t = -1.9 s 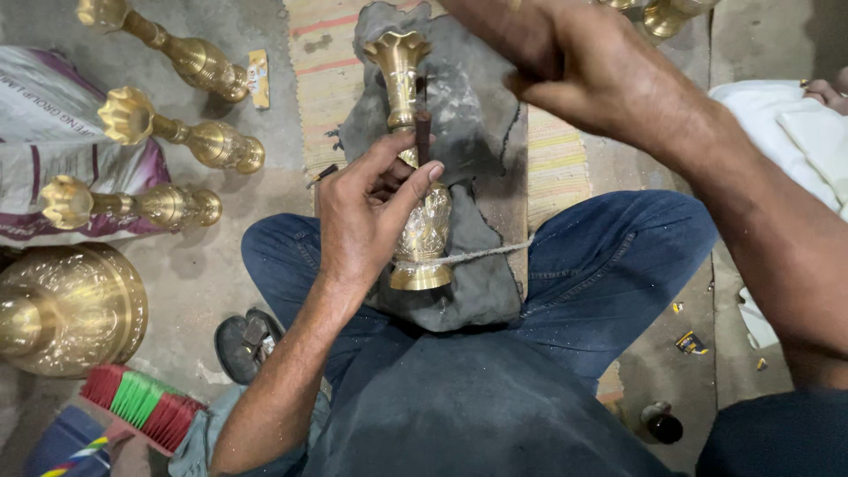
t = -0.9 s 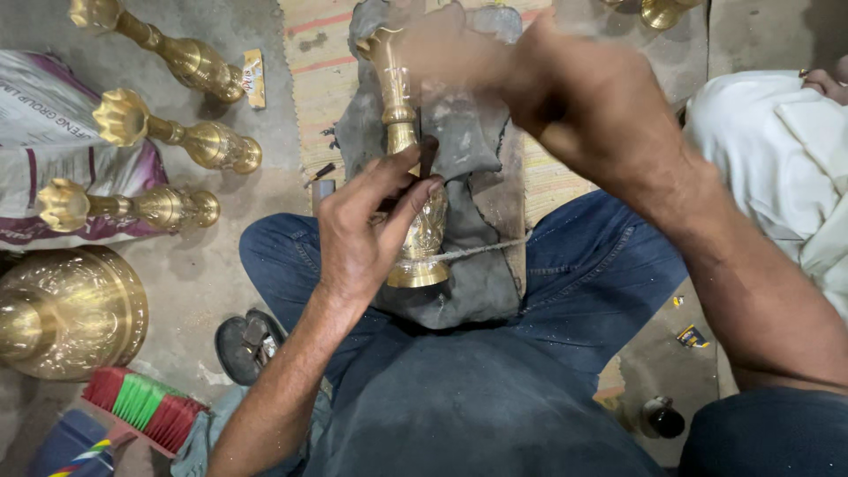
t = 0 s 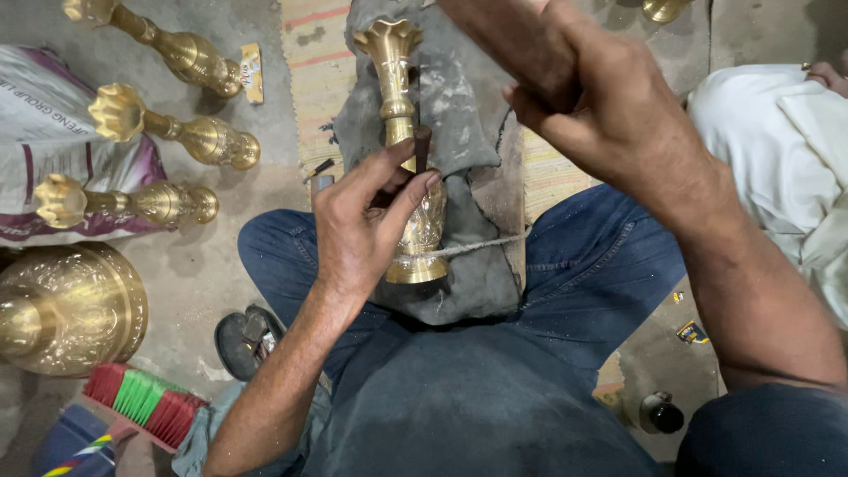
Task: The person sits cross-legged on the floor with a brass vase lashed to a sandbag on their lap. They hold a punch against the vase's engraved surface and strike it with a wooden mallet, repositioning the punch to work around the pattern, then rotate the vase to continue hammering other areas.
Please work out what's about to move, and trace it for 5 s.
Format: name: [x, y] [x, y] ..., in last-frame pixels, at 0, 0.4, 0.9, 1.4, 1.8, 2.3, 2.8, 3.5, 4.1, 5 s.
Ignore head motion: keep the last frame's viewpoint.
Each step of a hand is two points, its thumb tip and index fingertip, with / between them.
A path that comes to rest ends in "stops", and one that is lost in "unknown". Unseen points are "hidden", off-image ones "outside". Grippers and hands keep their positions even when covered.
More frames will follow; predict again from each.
wooden mallet stick: [533, 56] [513, 75] [523, 72] [537, 112] [524, 80] [538, 109] [542, 105] [529, 91] [547, 155] [544, 141]
dark metal punch: [421, 156] [420, 156] [421, 163] [418, 169] [419, 160] [420, 171] [418, 173] [423, 169] [453, 155] [459, 147]
left hand: [430, 180]/[412, 152] [429, 180]/[411, 149] [428, 187]/[409, 161] [428, 186]/[406, 161] [430, 187]/[409, 160] [429, 189]/[409, 161] [430, 188]/[414, 169] [431, 194]/[412, 170] [449, 188]/[447, 147] [453, 179]/[454, 142]
right hand: [522, 106]/[534, 64] [528, 107]/[537, 75] [518, 118]/[535, 74] [530, 122]/[548, 84] [530, 112]/[546, 76] [524, 115]/[545, 76] [538, 110]/[550, 73] [539, 113]/[558, 79] [549, 179]/[556, 140] [546, 159]/[561, 146]

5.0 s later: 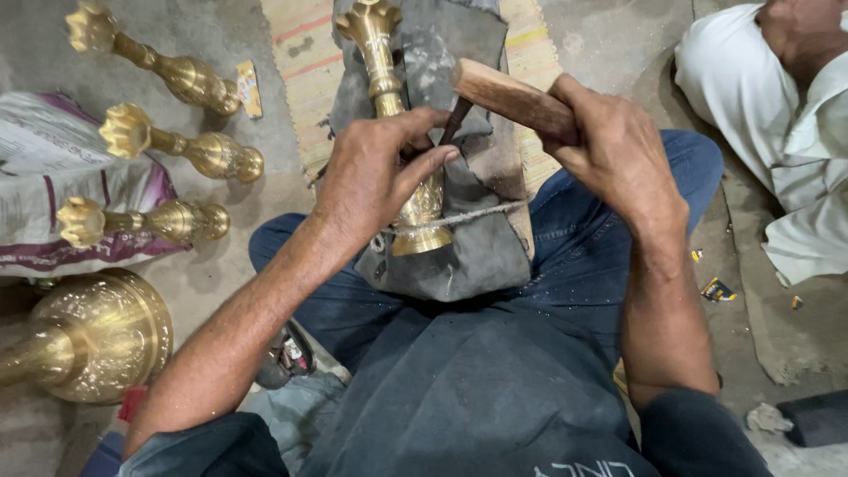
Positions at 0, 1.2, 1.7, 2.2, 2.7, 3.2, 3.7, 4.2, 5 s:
wooden mallet stick: [537, 110] [554, 122] [596, 104] [594, 118] [549, 159] [548, 170] [558, 167] [590, 178] [559, 122]
dark metal punch: [453, 125] [458, 137] [462, 141] [464, 142] [468, 154] [467, 171] [469, 177] [469, 188] [407, 164]
left hand: [451, 157]/[448, 121] [456, 168]/[455, 131] [455, 172]/[454, 135] [458, 173]/[458, 138] [457, 182]/[461, 145] [452, 198]/[465, 161] [452, 206]/[466, 168] [452, 211]/[470, 177] [418, 189]/[407, 153]
right hand: [542, 128]/[554, 112] [550, 148]/[566, 128] [548, 146]/[571, 131] [554, 161]/[572, 144] [555, 168]/[572, 153] [560, 179]/[570, 166] [566, 174]/[577, 156] [571, 173]/[581, 162] [548, 132]/[563, 105]

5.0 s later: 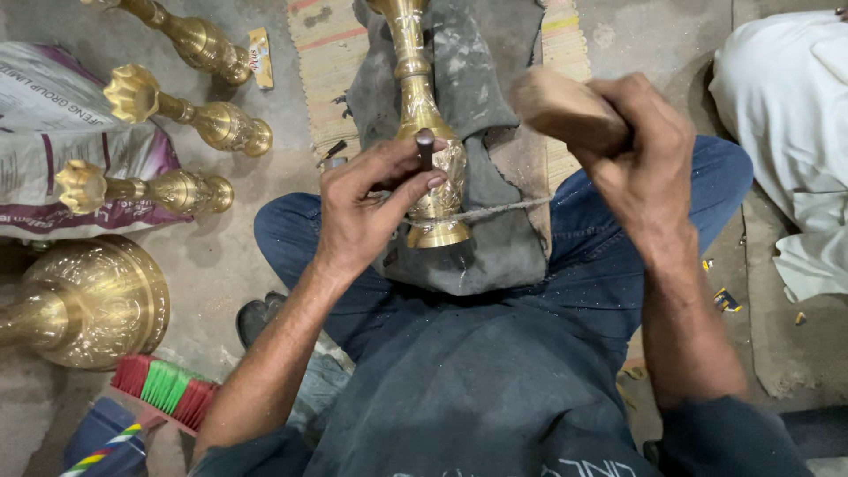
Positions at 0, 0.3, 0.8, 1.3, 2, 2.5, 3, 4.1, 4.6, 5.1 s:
wooden mallet stick: [586, 119] [620, 57] [575, 79] [564, 125] [575, 139] [572, 145] [584, 150] [601, 101] [460, 116] [484, 106]
dark metal punch: [425, 151] [432, 149] [446, 148] [454, 164] [458, 175] [442, 187] hidden [437, 191] [375, 169] [373, 162]
left hand: [435, 178]/[427, 140] [438, 178]/[429, 136] [443, 182]/[442, 140] [449, 189]/[455, 145] [452, 202]/[465, 164] [440, 202]/[449, 166] [440, 203]/[447, 172] [428, 206]/[434, 177] [386, 174]/[387, 162] [386, 172]/[386, 158]
right hand: [573, 129]/[593, 102] [564, 96]/[585, 64] [566, 116]/[602, 89] [578, 123]/[601, 108] [586, 119]/[608, 122] [583, 137]/[586, 119] [588, 152]/[590, 134] [569, 140]/[598, 114] [438, 177]/[463, 94] [459, 131]/[463, 86]

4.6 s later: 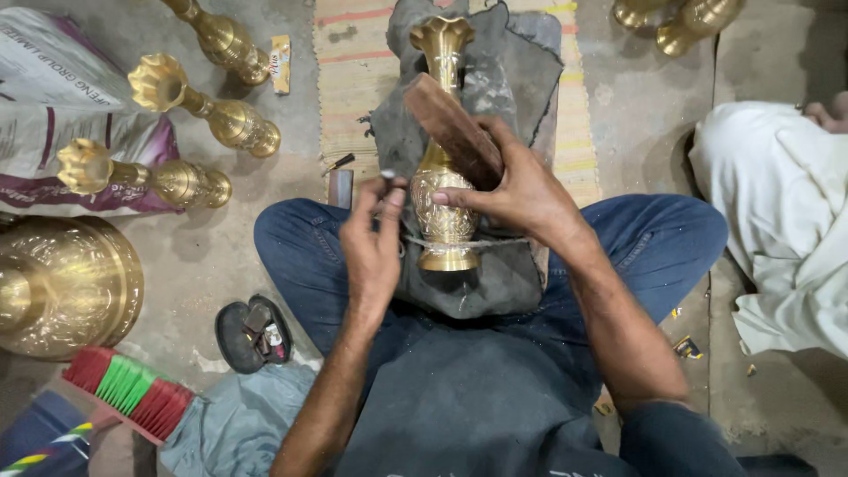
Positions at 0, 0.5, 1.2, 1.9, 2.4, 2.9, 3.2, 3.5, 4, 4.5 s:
wooden mallet stick: [470, 148] [495, 143] [488, 147] [497, 156] [497, 153] [497, 158] [489, 149] [494, 160] [493, 162] [474, 143]
dark metal punch: [384, 187] [384, 180] [402, 159] [393, 175] [396, 178] [393, 184] [390, 176] [389, 179] [389, 183] [385, 176]
left hand: [394, 193]/[396, 182] [395, 191]/[396, 178] [411, 173]/[402, 161] [402, 184]/[394, 177] [402, 186]/[397, 175] [400, 192]/[393, 183] stops
right hand: [444, 203]/[474, 128] [471, 163]/[476, 121] [457, 194]/[477, 118] [467, 192]/[481, 115] [466, 195]/[475, 119] [465, 199]/[476, 129] [451, 200]/[474, 119] [466, 197]/[479, 123] [467, 191]/[471, 134] [440, 184]/[477, 132]

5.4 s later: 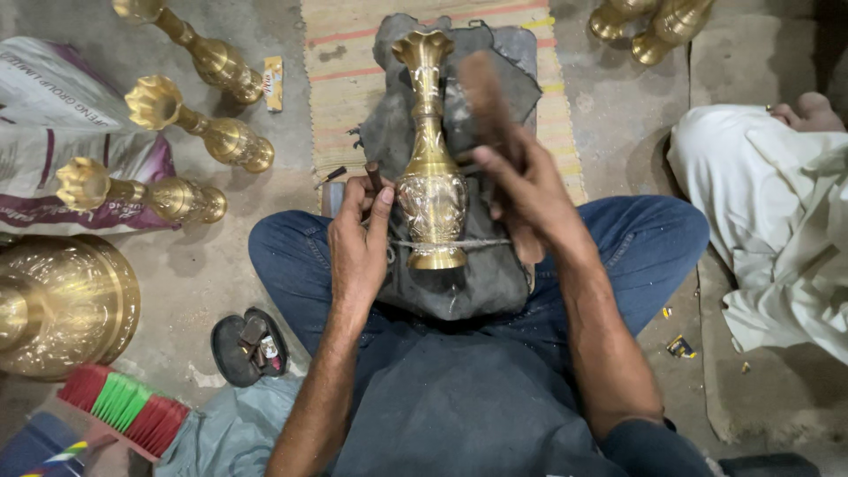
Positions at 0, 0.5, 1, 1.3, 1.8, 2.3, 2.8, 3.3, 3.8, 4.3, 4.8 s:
wooden mallet stick: [504, 152] [478, 172] [490, 173] [488, 171] [485, 178] [490, 188] [491, 193] [497, 200] [510, 196] [510, 202] [505, 207]
dark metal punch: [375, 179] [380, 168] [351, 155] [367, 141] [393, 110] [391, 111] [389, 112] hidden hidden hidden hidden
engraved brass vase: [429, 156] [430, 155] [431, 152] [432, 148] [426, 154] [427, 153] [426, 156] [293, 133] [114, 312] [121, 322] [121, 322]
left hand: [386, 190]/[385, 187] [392, 182]/[389, 180] [369, 166]/[368, 156] [401, 119]/[400, 113] [458, 88]/[439, 102] [460, 90]/[426, 105] [457, 98]/[425, 97] [333, 117]/[275, 95] [111, 270]/[62, 289] [108, 282]/[46, 356] [137, 139]/[104, 172]
right hand: [476, 156]/[481, 125] [439, 217]/[479, 144] [464, 194]/[472, 142] [448, 193]/[469, 139] [450, 206]/[466, 145] [459, 209]/[473, 155] [461, 212]/[474, 163] [470, 211]/[481, 171] [484, 204]/[489, 174] [485, 208]/[492, 184] [479, 212]/[485, 184]

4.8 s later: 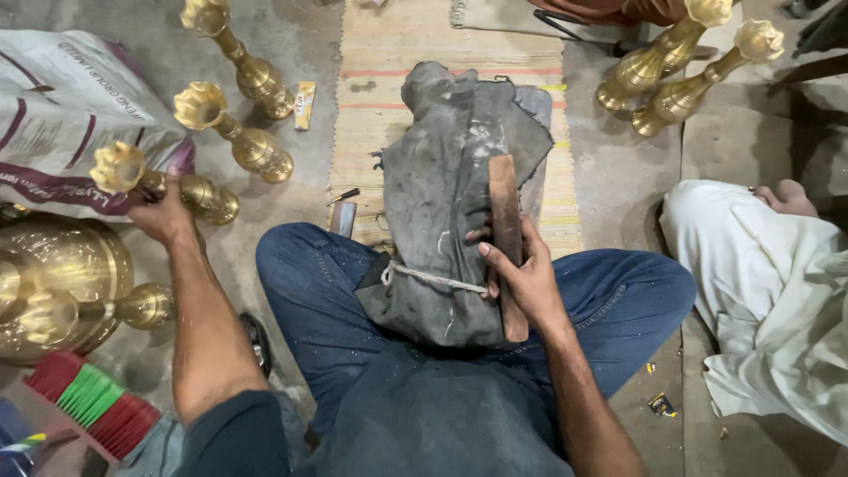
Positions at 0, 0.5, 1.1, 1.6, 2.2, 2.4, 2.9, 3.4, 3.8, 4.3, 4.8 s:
wooden mallet stick: [507, 245] [489, 176] [520, 192] [536, 178] [510, 166] [500, 156] [511, 188] [510, 177] [532, 201] [509, 228] [488, 209]
dark metal punch: hidden hidden hidden hidden [414, 270] [432, 313] [414, 252] [372, 237] [364, 218] [411, 207] [419, 206]
engraved brass vase: [167, 187] [232, 176] [466, 180] [478, 183] [475, 180] [478, 173] [473, 178] [473, 187] [473, 202] [473, 215] [466, 209]
thin grey rope: [437, 280] [437, 280] [437, 280] [437, 280] [477, 276] [474, 319] [481, 262] [468, 264] stops
left hand: [168, 136]/[127, 162] [233, 123]/[214, 123] [517, 102]/[482, 119] [420, 203]/[417, 201] [435, 280]/[431, 269] [452, 317]/[443, 311] [443, 256]/[436, 249] [385, 244]/[382, 216] [376, 225]/[377, 215] [424, 225]/[420, 204] [427, 223]/[427, 208]
right hand: [482, 246]/[491, 221] [455, 203]/[498, 148] [494, 204]/[527, 167] [501, 191]/[515, 172] [463, 190]/[499, 138] [449, 191]/[503, 126] [482, 203]/[495, 154] [471, 190]/[501, 163] [497, 218]/[516, 191] [469, 255]/[499, 195] [447, 244]/[503, 183]

